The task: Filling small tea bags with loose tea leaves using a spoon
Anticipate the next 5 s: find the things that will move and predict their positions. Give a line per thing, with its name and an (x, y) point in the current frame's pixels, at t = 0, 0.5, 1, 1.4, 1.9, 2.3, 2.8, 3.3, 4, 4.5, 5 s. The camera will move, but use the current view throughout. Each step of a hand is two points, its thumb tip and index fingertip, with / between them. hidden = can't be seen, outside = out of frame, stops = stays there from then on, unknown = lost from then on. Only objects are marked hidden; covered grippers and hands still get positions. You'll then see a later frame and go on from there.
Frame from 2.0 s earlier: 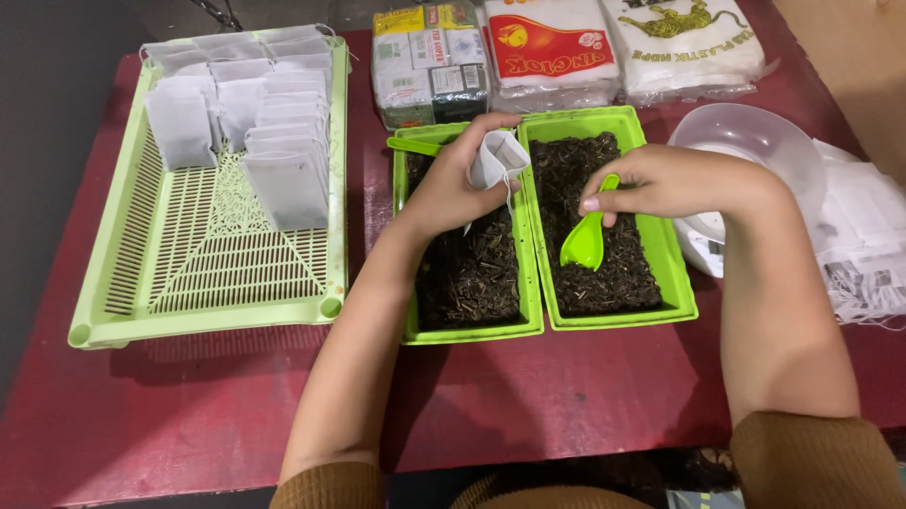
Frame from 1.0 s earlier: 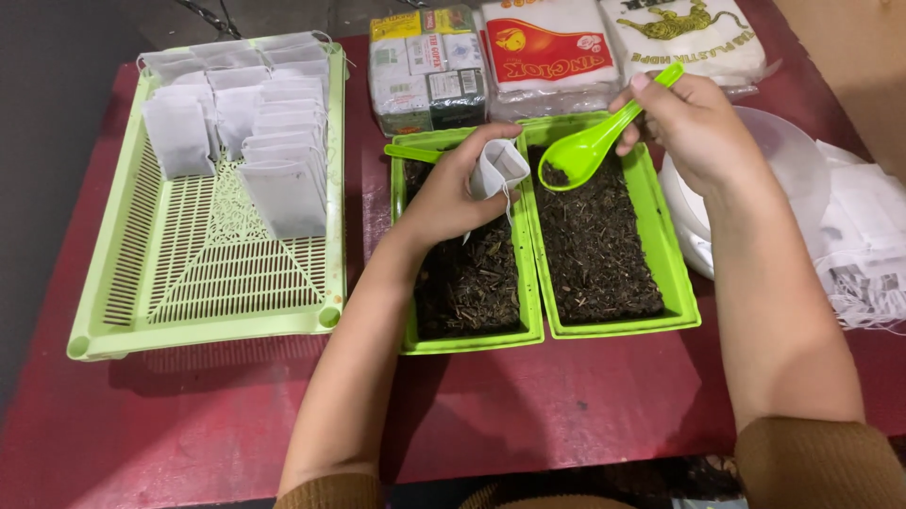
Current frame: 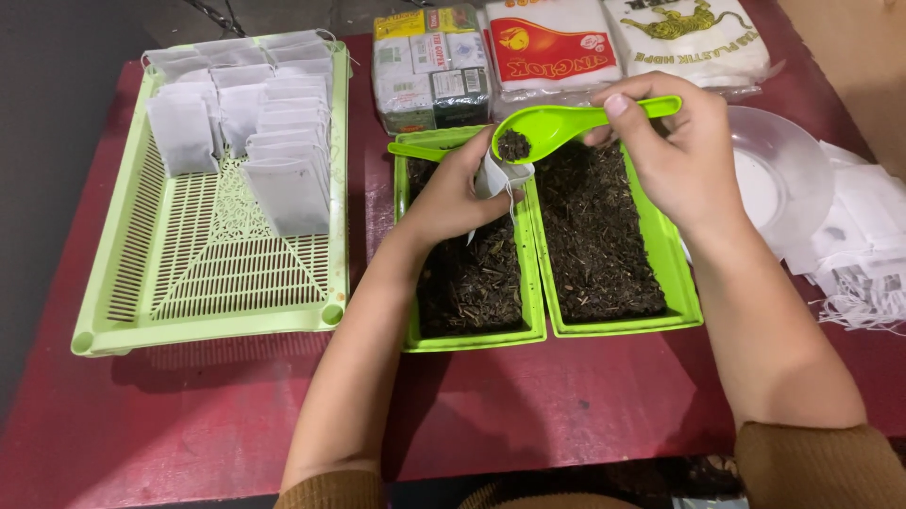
green plastic spoon: (575, 122) (568, 123) (568, 122) (568, 122) (566, 123) (565, 123) (560, 127) (619, 164) (600, 250) (605, 251) (609, 239)
right hand: (608, 96)/(600, 103) (600, 103)/(591, 105) (600, 102)/(591, 105) (596, 106)/(587, 108) (595, 110)/(587, 110) (593, 115)/(583, 111) (583, 130)/(572, 118) (641, 144)/(632, 146) (593, 231)/(590, 240) (597, 227)/(594, 244) (599, 207)/(597, 229)

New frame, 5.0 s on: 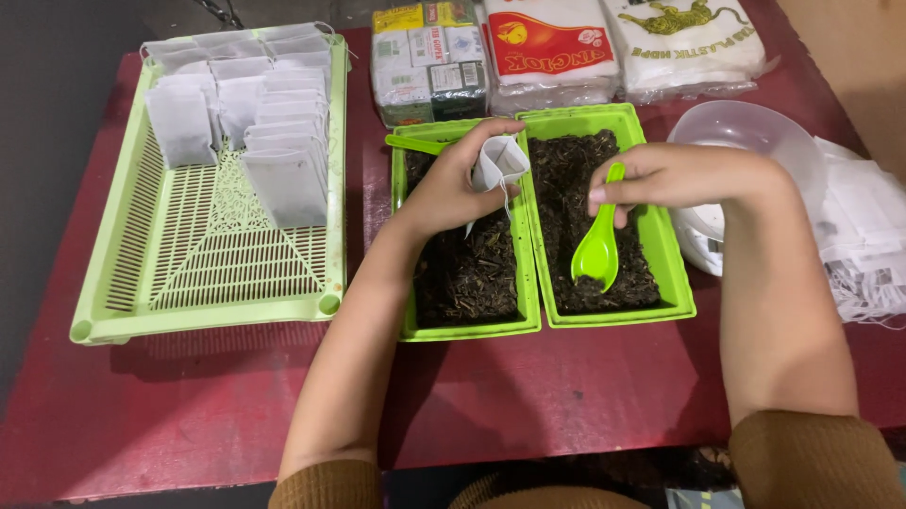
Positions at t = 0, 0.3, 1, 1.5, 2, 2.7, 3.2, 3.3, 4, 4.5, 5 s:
green plastic spoon: (602, 230) (613, 178) (587, 119) (571, 121) (564, 122) (553, 126) (597, 125) (613, 144) (613, 242) (628, 188) (602, 119)
right hand: (591, 199)/(590, 221) (619, 135)/(609, 162) (621, 73)/(612, 91) (601, 91)/(596, 100) (591, 103)/(582, 107) (572, 126)/(567, 121) (620, 108)/(614, 103) (632, 119)/(628, 129) (607, 224)/(603, 238) (631, 138)/(623, 174) (644, 67)/(619, 93)

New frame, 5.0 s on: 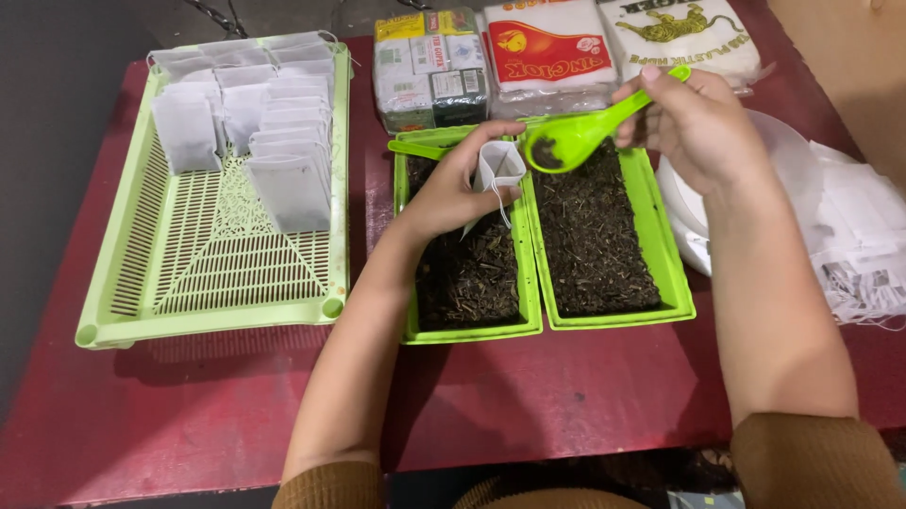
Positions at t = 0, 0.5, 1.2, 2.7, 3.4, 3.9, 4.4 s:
green plastic spoon: (602, 123) (563, 117) (557, 122) (601, 190) (603, 232) (613, 142) (548, 131)
left hand: (519, 192)/(524, 132) (521, 195)/(516, 124) (520, 194)/(518, 133) (503, 175)/(506, 116) (504, 179)/(508, 122) (513, 194)/(523, 136) (513, 191)/(517, 133)
right hand: (642, 72)/(618, 97) (609, 85)/(589, 96) (590, 107)/(576, 103) (604, 169)/(599, 168) (602, 206)/(593, 220) (647, 85)/(624, 110) (571, 152)/(561, 131)

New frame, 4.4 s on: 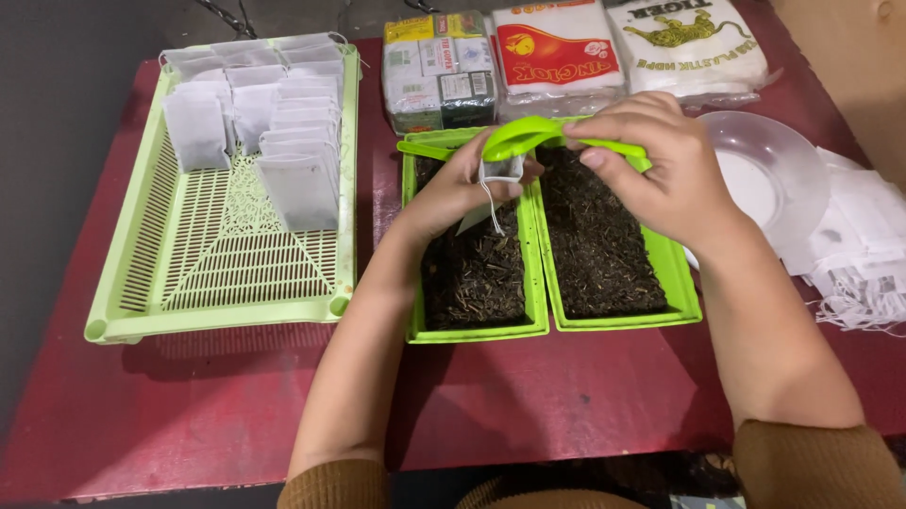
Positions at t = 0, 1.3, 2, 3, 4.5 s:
green plastic spoon: (558, 133) (613, 129) stops
white drawstring tea bag: (497, 178) (517, 160) (520, 152) (522, 159) (531, 141)
left hand: (520, 193)/(525, 135) (537, 186)/(527, 139) (524, 207)/(525, 157) stops
right hand: (581, 154)/(570, 134) (545, 181)/(531, 163) (533, 192)/(518, 160) (534, 197)/(517, 169) (537, 183)/(530, 175)

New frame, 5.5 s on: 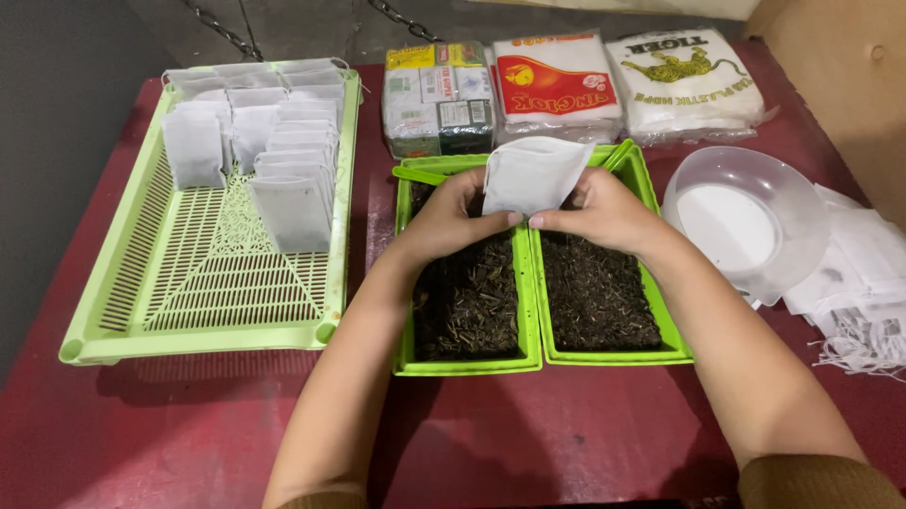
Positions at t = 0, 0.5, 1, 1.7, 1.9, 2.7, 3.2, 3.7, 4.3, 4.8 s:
white drawstring tea bag: (532, 175) (535, 170) (518, 167) (516, 167) (516, 167) (527, 181) (519, 156) (521, 149) (545, 205) (541, 167)
left hand: (519, 220)/(524, 189) (523, 207)/(530, 194) (521, 224)/(526, 196) (515, 197)/(517, 192) (514, 191)/(519, 189) (523, 227)/(521, 196) (503, 193)/(499, 183) (506, 196)/(511, 166) (520, 220)/(522, 194) (522, 206)/(528, 177)
right hand: (526, 225)/(518, 192) (532, 222)/(522, 194) (537, 208)/(527, 195) (530, 210)/(521, 191) (531, 205)/(521, 191) (530, 216)/(521, 187) (534, 235)/(520, 197) (545, 200)/(548, 168) (537, 217)/(527, 186) (535, 211)/(527, 184)

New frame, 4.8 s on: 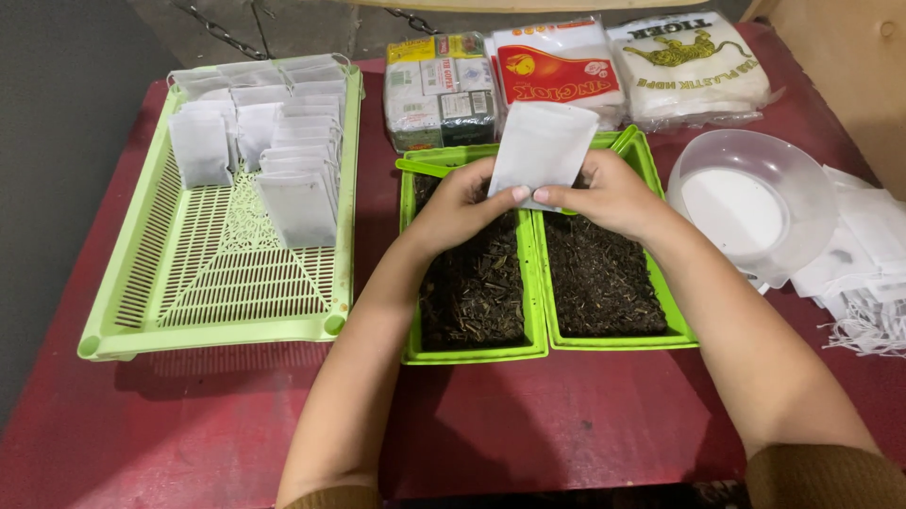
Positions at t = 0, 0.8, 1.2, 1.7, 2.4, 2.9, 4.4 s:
white drawstring tea bag: (542, 156) (538, 162) (530, 156) (526, 169) (519, 163) (526, 160) (523, 172)
left hand: (524, 195)/(530, 166) (525, 184)/(526, 176) (513, 180)/(506, 176) (520, 179)/(513, 170) (512, 175)/(513, 152) (525, 200)/(519, 145) (525, 194)/(530, 172)
right hand: (538, 199)/(529, 173) (542, 178)/(535, 166) (544, 177)/(537, 163) (538, 185)/(531, 166) (535, 193)/(528, 178) stops

